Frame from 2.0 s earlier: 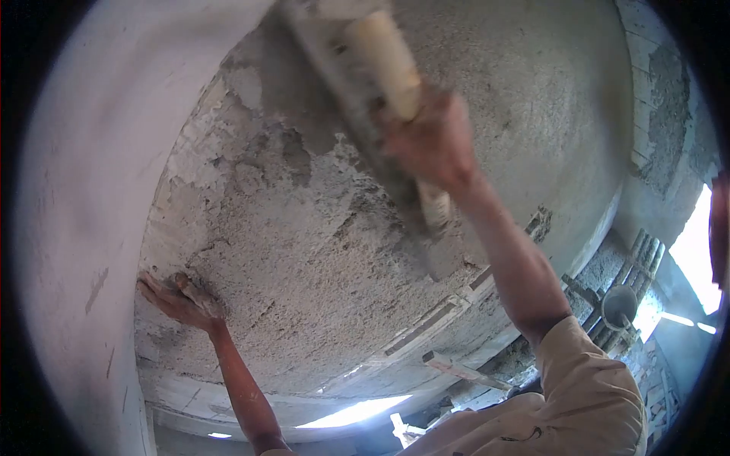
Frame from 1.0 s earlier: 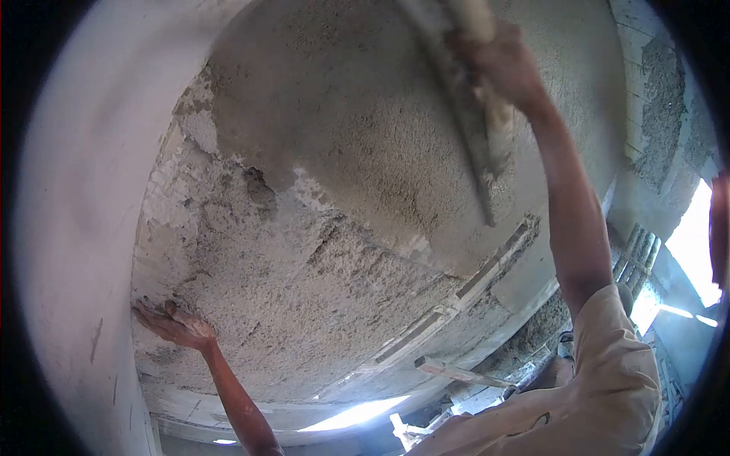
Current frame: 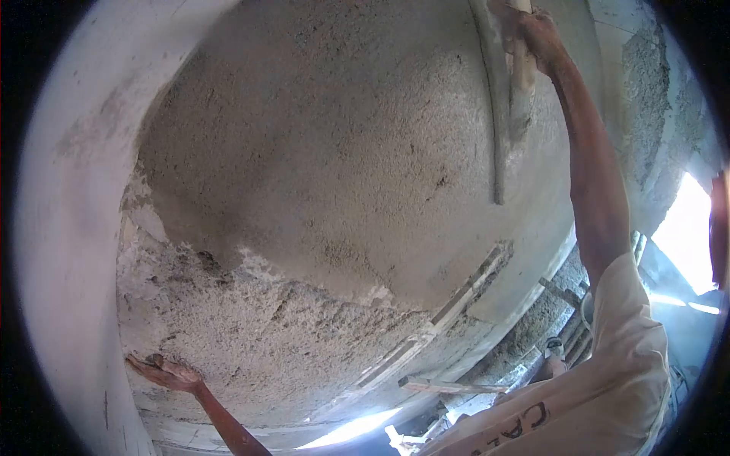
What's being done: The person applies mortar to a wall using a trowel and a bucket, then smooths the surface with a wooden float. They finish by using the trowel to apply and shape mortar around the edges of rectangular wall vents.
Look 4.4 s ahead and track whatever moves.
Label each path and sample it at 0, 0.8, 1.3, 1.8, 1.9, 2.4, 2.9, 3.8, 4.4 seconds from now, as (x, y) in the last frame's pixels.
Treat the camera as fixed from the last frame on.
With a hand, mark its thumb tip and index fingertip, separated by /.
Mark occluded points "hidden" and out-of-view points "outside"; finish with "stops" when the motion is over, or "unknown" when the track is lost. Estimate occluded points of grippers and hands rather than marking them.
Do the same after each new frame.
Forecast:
wooden float: (508, 74) (521, 93) (375, 254) (373, 279) (402, 308) (382, 298) (351, 286) (456, 205) (499, 216)
right hand: (493, 9)/(496, 22) (512, 42)/(515, 53) (392, 281)/(402, 258) (388, 311)/(402, 284) (396, 329)/(407, 303) (399, 322)/(401, 301) (371, 315)/(371, 296) (457, 229)/(463, 234) (494, 211)/(495, 216)

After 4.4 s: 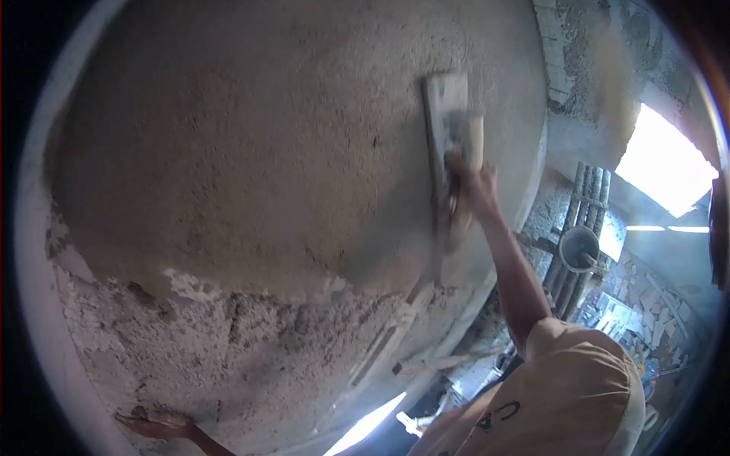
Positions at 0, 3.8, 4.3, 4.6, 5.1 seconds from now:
wooden float: (451, 171) hidden (514, 298) (549, 251) (622, 334)

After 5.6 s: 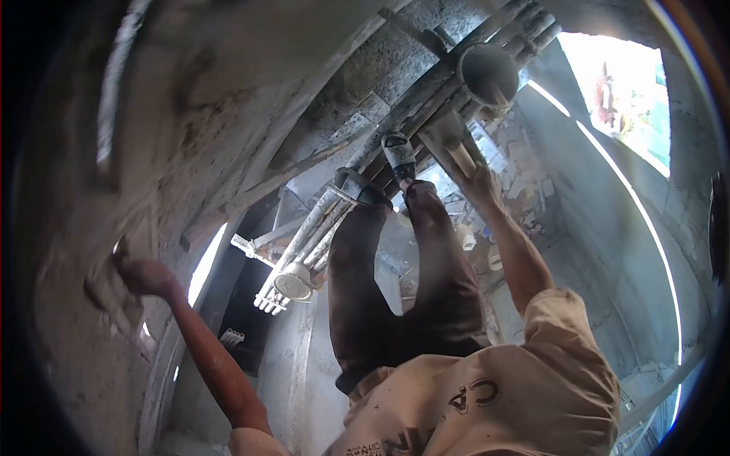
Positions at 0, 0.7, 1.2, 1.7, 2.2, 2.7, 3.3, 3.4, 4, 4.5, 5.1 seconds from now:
wooden float: (461, 160) (423, 99) (425, 100) (439, 118) stops
metal trowel: (498, 93) (498, 93) (498, 93) (498, 93) (499, 88) (504, 80) (511, 68) (513, 66) hidden (95, 31) (142, 9)
left hand: (128, 257)/(118, 260) (101, 272)/(88, 280) (106, 279)/(96, 291) (108, 253)/(100, 263) (108, 244)/(102, 253) (101, 241)/(89, 254) (111, 236)/(103, 252) stops
right hand: (458, 169)/(472, 167) (421, 110)/(434, 105) (423, 109)/(429, 103) (442, 92)/(458, 79) (486, 89)/(495, 86) (503, 92)/(506, 89) (511, 97)/(513, 91) (506, 84)/(511, 77) outside unknown

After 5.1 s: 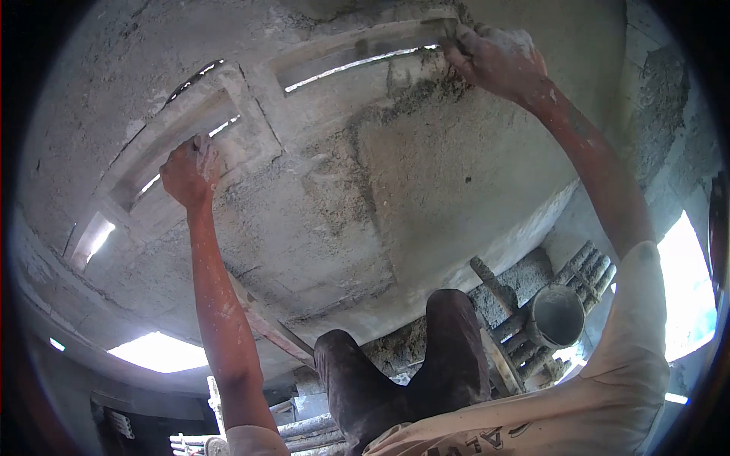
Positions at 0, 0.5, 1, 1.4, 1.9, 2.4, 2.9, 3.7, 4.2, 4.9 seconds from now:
metal trowel: (433, 25) (383, 38) (355, 64) (334, 66) (324, 66) (275, 55) (278, 128) (217, 135) (178, 161) (250, 169)
left hand: (207, 146)/(193, 143) (211, 148)/(196, 142) (213, 150)/(195, 145) (212, 151)/(196, 144) (213, 151)/(196, 144) (212, 148)/(199, 143) (210, 153)/(204, 145) (200, 153)/(189, 134) (181, 172)/(164, 158) (181, 173)/(170, 160)
right hand: (449, 48)/(460, 36) (404, 66)/(432, 63) (380, 90)/(418, 127) (368, 89)/(409, 127) (345, 95)/(383, 129) (317, 86)/(364, 107) (316, 123)/(361, 136) (271, 159)/(297, 148) (254, 158)/(221, 152) (279, 198)/(308, 193)

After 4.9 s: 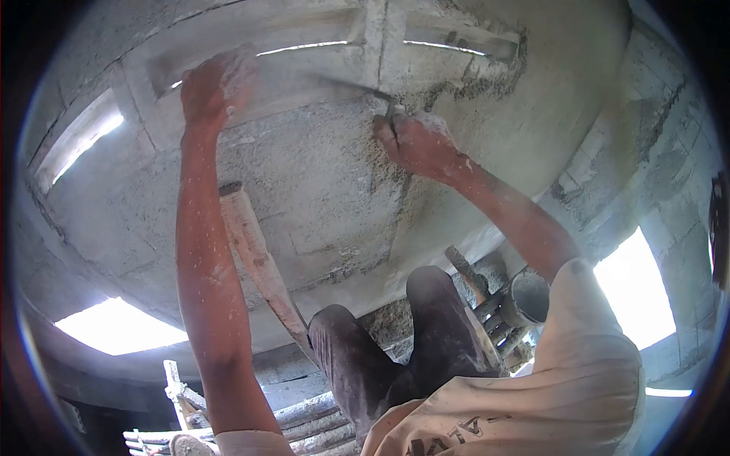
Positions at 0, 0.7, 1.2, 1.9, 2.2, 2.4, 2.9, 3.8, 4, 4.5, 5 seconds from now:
metal trowel: (359, 89) (411, 90) (446, 39) (420, 159) (476, 150) (503, 91) (487, 83) (456, 71) (470, 72) (501, 76) (484, 85)
left hand: (249, 74)/(233, 58) (241, 68)/(228, 57) (249, 63)/(230, 57) (236, 69)/(221, 57) (228, 61)/(214, 50) (239, 60)/(217, 52) (227, 68)/(209, 54) (229, 69)/(213, 50) (222, 71)/(205, 56) (231, 68)/(212, 54) (226, 65)/(206, 50)
right hand: (381, 125)/(395, 133) (440, 106)/(455, 131) (456, 74)/(464, 105) (448, 187)/(456, 191) (494, 188)/(494, 190) (518, 128)/(522, 131) (524, 93)/(528, 99) (499, 90)/(499, 78) (511, 83)/(515, 74) (513, 88)/(518, 82) (495, 121)/(498, 113)

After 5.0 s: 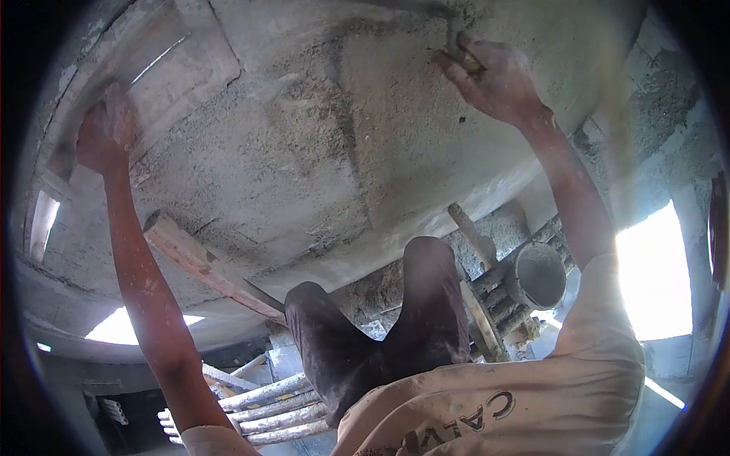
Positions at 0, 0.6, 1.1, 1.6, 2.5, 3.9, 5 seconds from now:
metal trowel: (416, 8) (369, 49) (350, 54) (353, 74) (358, 38) outside outside
right hand: (445, 62)/(453, 48) (415, 78)/(427, 68) (410, 77)/(413, 60) (412, 71)/(414, 53) (412, 68)/(418, 54) (408, 37)/(425, 28) (409, 44)/(421, 28)

